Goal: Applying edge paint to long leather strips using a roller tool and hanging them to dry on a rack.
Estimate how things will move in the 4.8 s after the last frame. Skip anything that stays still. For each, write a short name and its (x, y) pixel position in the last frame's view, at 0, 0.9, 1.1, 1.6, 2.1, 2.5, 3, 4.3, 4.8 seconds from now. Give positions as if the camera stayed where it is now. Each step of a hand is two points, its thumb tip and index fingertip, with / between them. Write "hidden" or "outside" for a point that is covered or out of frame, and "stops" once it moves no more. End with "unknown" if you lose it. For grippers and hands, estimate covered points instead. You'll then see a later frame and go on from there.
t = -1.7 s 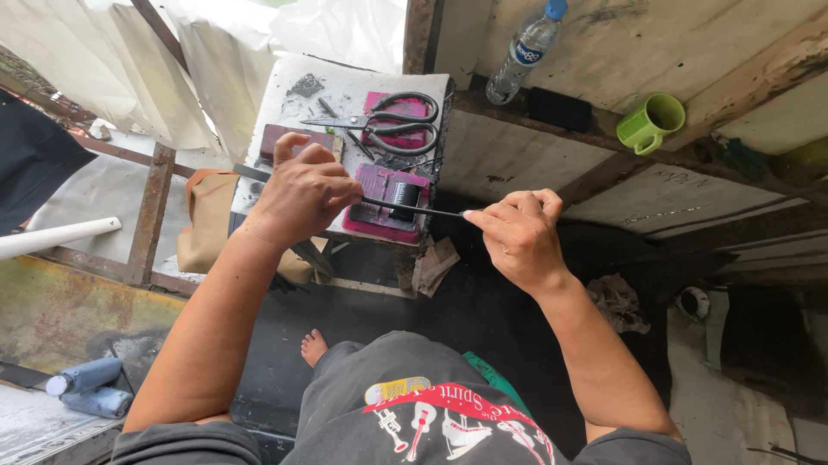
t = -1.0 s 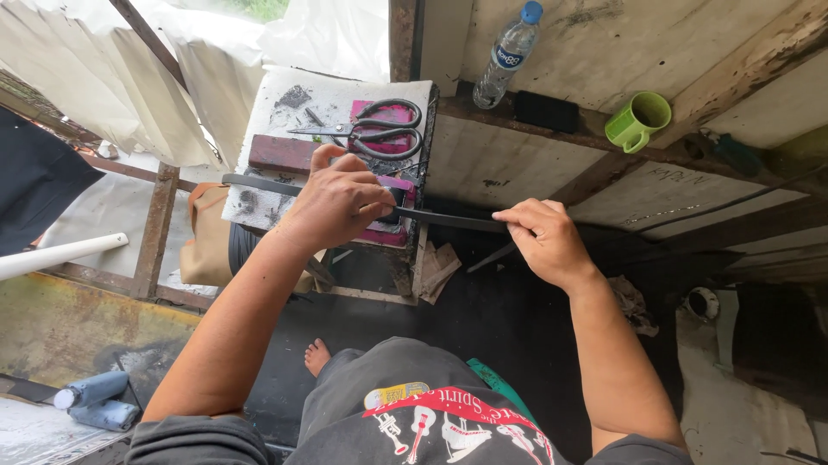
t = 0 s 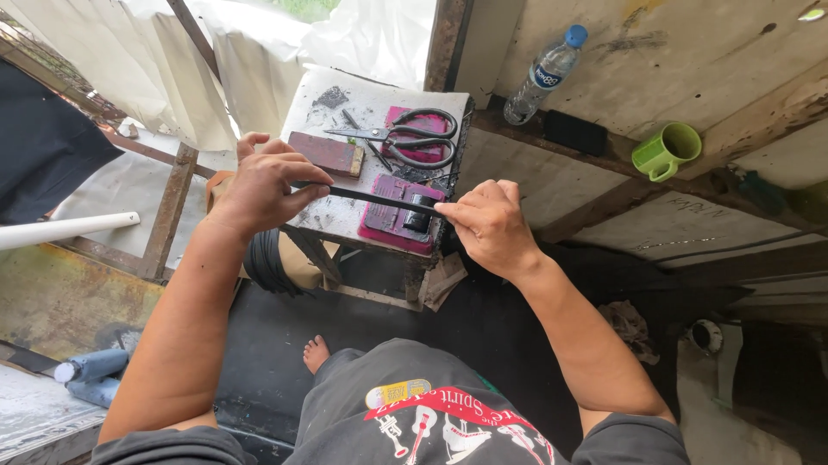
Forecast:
long black leather strip: (383, 200) (442, 216) (462, 220) (472, 224) (427, 209) (384, 201) (418, 208) (448, 214) (393, 199)
left hand: (327, 187)/(330, 180) (388, 202)/(388, 202) (406, 207)/(407, 207) (423, 206)/(424, 204) (385, 203)/(386, 196) (327, 188)/(329, 184) (362, 194)/(361, 196) (415, 205)/(416, 199) (314, 182)/(321, 178)
right hand: (452, 214)/(440, 213) (513, 230)/(499, 229) (530, 234)/(518, 233) (524, 229)/(512, 223) (472, 220)/(461, 215) (448, 214)/(438, 210) (482, 218)/(470, 216) (481, 226)/(472, 218) (454, 214)/(442, 210)

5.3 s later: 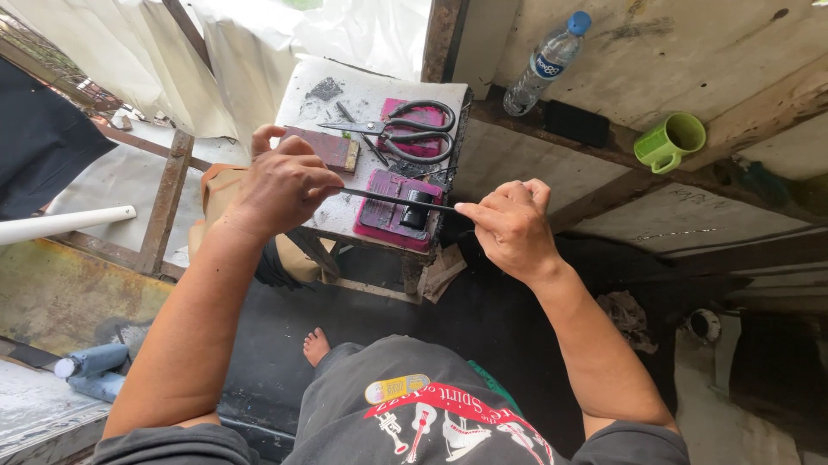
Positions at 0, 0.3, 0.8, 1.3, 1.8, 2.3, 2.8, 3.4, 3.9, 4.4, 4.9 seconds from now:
long black leather strip: (408, 201) (443, 210) (476, 214) (480, 216) (491, 216) (506, 217) (513, 218) (525, 222) (549, 229) (616, 235) (657, 224)
left hand: (336, 185)/(338, 185) (369, 191)/(369, 194) (399, 197)/(403, 202) (401, 198)/(404, 200) (389, 194)/(393, 191) (414, 199)/(415, 198) (407, 197)/(409, 193) (413, 198)/(416, 195) (445, 208)/(446, 204) (482, 223)/(487, 225) (501, 250)/(500, 259)
right hand: (479, 213)/(462, 213) (511, 222)/(495, 222) (543, 229)/(529, 229) (549, 231)/(537, 230) (558, 231)/(547, 228) (575, 236)/(565, 230) (580, 236)/(572, 230) (595, 242)/(587, 235) (624, 259)/(616, 248) (665, 282)/(660, 267) (678, 293)/(673, 277)

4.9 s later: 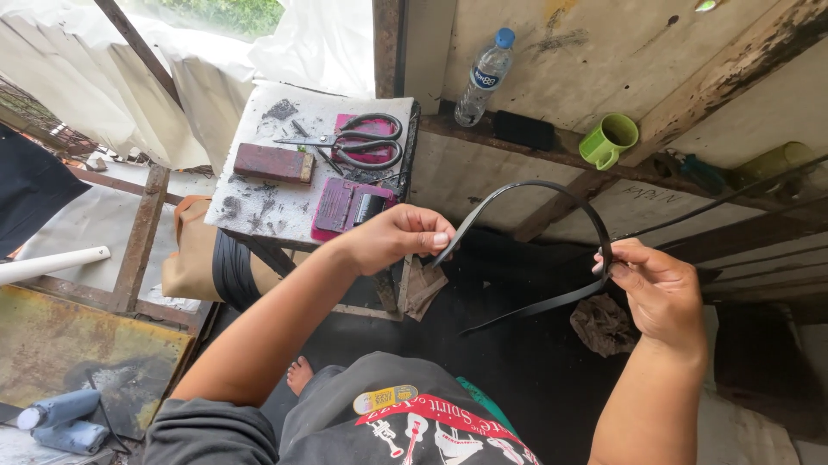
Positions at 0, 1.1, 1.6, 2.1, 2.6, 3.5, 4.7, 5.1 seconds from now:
long black leather strip: (582, 204) (444, 217) (401, 211) (409, 215) (453, 226) (518, 240) (560, 264) (522, 266)
left hand: (446, 240)/(447, 249) (318, 179)/(308, 188) (283, 181)/(270, 193) (298, 191)/(280, 203) (340, 204)/(330, 209) (407, 219)/(400, 224) (444, 286)/(444, 296) (412, 295)/(414, 301)
right hand: (614, 268)/(608, 254) (508, 234)/(501, 231) (468, 226)/(458, 225) (479, 229)/(465, 227) (517, 239)/(508, 238) (587, 256)/(578, 251) (605, 304)/(598, 290) (577, 306)/(569, 292)

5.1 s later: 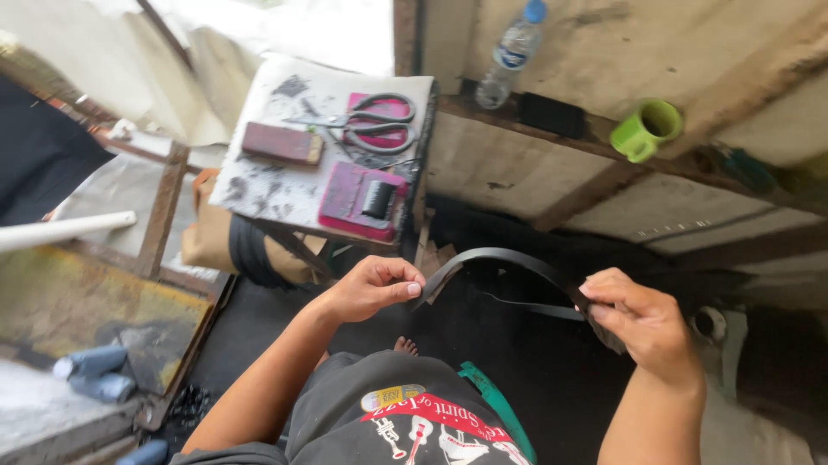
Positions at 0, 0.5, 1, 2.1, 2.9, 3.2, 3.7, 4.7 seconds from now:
long black leather strip: (537, 265) (425, 292) (252, 305) outside outside outside outside outside
left hand: (418, 287)/(421, 293) (314, 305)/(319, 305) (119, 345)/(126, 345) outside unknown
right hand: (594, 311)/(586, 296) (497, 326)/(484, 315) (339, 338)/(328, 334) outside outside outside unknown

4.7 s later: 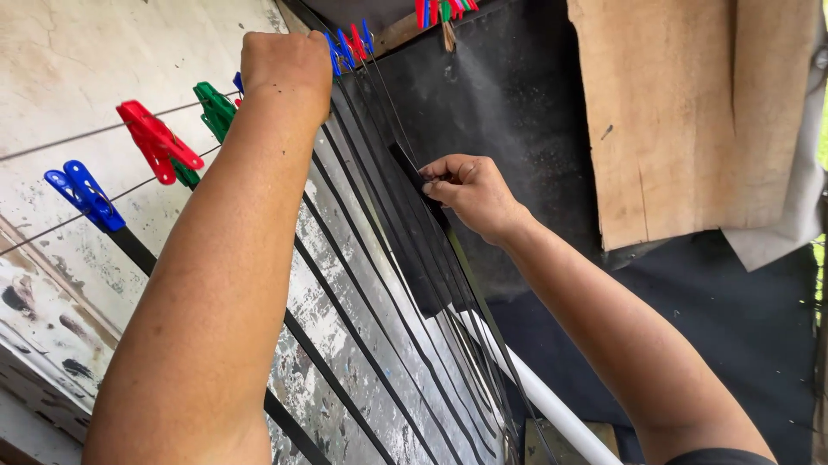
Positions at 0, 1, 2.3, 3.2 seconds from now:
long black leather strip: (476, 294) (438, 266) (398, 235) (396, 238)
left hand: (315, 108)/(308, 49) (298, 77)/(299, 72) (263, 96)/(265, 81) (277, 94)/(274, 89)
right hand: (426, 186)/(420, 183) (390, 177)/(384, 174) (348, 151)/(340, 147) (346, 145)/(331, 138)

